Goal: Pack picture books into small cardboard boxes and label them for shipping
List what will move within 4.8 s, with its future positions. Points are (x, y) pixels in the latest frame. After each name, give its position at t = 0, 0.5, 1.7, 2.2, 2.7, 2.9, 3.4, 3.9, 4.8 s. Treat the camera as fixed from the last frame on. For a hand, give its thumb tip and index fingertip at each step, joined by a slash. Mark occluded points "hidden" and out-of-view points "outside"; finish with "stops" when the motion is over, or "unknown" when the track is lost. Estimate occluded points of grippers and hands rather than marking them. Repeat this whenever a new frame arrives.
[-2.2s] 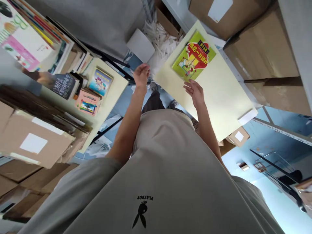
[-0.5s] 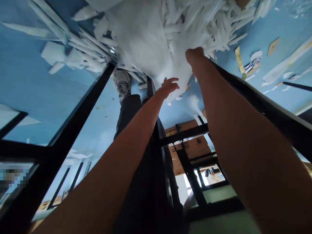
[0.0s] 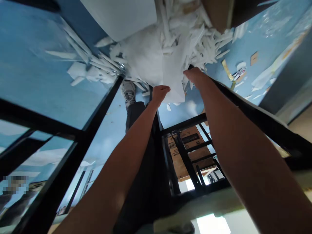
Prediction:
white foam wrapping sheet: (173, 75) (196, 84) hidden hidden outside outside (230, 208) (223, 190) (217, 189)
left hand: (170, 89)/(168, 88) (179, 133)/(171, 120) unknown

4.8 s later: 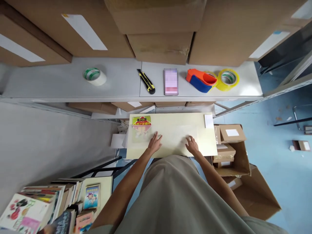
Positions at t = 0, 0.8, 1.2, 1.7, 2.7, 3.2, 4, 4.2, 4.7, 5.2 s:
green picture book: (141, 128) (141, 128) (141, 128) (143, 123) (182, 135) (181, 134) (178, 133) (179, 132) (179, 132) (176, 133)
left hand: (160, 144)/(161, 135) (149, 141)/(143, 133) (138, 126)/(132, 123) (139, 118)/(137, 118) (174, 129)/(172, 129) (173, 125)/(172, 126) (174, 128)/(170, 127) (180, 133)/(171, 128) (182, 133)/(171, 129) (177, 143)/(180, 139)
right hand: (187, 144)/(185, 138) (152, 138)/(151, 135) (152, 141)/(150, 139) (151, 140)/(151, 137) (192, 137)/(190, 138) (198, 137)/(200, 138) (182, 139)/(180, 138) (181, 140)/(179, 138) (188, 131)/(189, 132) (181, 131)/(183, 130)

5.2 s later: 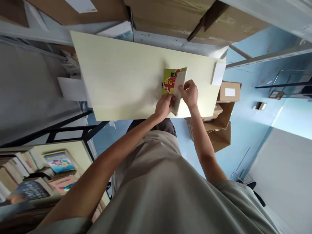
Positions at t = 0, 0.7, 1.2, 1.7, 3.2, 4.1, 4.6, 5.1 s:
green picture book: (174, 89) (161, 86) (149, 86) (149, 87) (151, 90) stops
white foam wrapping sheet: (154, 90) (147, 91) (146, 88) (148, 89) (145, 93) stops
yellow and black utility knife: hidden hidden hidden hidden hidden (142, 54) (148, 92) (137, 82)
left hand: (171, 103)/(175, 98) (163, 106)/(164, 103) (151, 105)/(149, 108) (144, 106)/(143, 106) outside (132, 86)/(132, 78) (140, 93)/(135, 79) (134, 90)/(133, 75)
right hand: (179, 86)/(182, 85) (155, 80)/(142, 50) (144, 77)/(150, 69) (142, 76)/(143, 68) (127, 24)/outside (147, 73)/(145, 58) (145, 98)/(148, 91) (136, 88)/(139, 74)

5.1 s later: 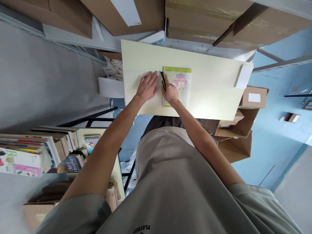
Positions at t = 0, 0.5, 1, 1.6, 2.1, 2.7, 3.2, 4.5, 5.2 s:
yellow and black utility knife: (163, 81) (163, 81) (162, 82) (162, 85) (163, 90) (163, 98) (163, 109) hidden hidden
left hand: (160, 88)/(161, 75) (162, 88)/(162, 76) (161, 87)/(162, 75) (161, 87)/(162, 75) (160, 88)/(162, 76) (161, 88)/(161, 74) (164, 88)/(162, 75) outside (164, 93)/(165, 90)
right hand: (163, 86)/(166, 74) (159, 84)/(165, 74) (160, 84)/(164, 76) (162, 89)/(165, 79) (162, 95)/(165, 83) (163, 102)/(166, 91) (164, 113)/(165, 101) outside (188, 81)/(191, 78)

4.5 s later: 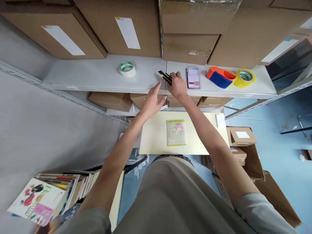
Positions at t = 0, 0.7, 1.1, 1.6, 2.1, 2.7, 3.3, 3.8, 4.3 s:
green picture book: (176, 133) (177, 131) (179, 132) (180, 132) (187, 124) (186, 122) (181, 123) (179, 122) (176, 127)
white foam wrapping sheet: (176, 133) (177, 133) (179, 133) (180, 134) (187, 126) (185, 123) (181, 125) (181, 125) (175, 128)
left hand: (165, 97)/(163, 80) (169, 135)/(170, 133) (171, 136)/(171, 132) (164, 133)/(163, 125) (175, 123)/(178, 125) (177, 123)/(175, 125) (180, 129)/(180, 124) (171, 121)/(170, 123) (179, 129)/(177, 127)
right hand: (166, 80)/(169, 73) (184, 125)/(186, 124) (181, 128)/(184, 131) (183, 131)/(186, 133) (191, 125)/(193, 128) (191, 123)/(191, 124) (187, 119)/(185, 125) (189, 119)/(185, 123) unknown

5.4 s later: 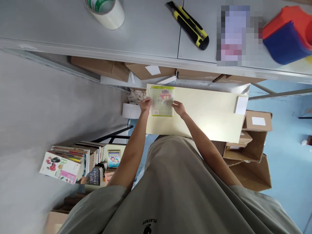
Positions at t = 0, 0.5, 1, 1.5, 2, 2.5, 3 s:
flattened cardboard box: (56, 222) (56, 222) (56, 222) (56, 222) (56, 222) (94, 206) outside
left hand: (154, 97)/(151, 99) (143, 112)/(146, 115) (114, 193)/(130, 184) (160, 220)/(147, 193) outside/(118, 225) outside outside
right hand: (170, 104)/(171, 103) (178, 117)/(179, 113) (176, 165)/(164, 153) outside/(126, 217) outside (105, 223)/(108, 223) outside

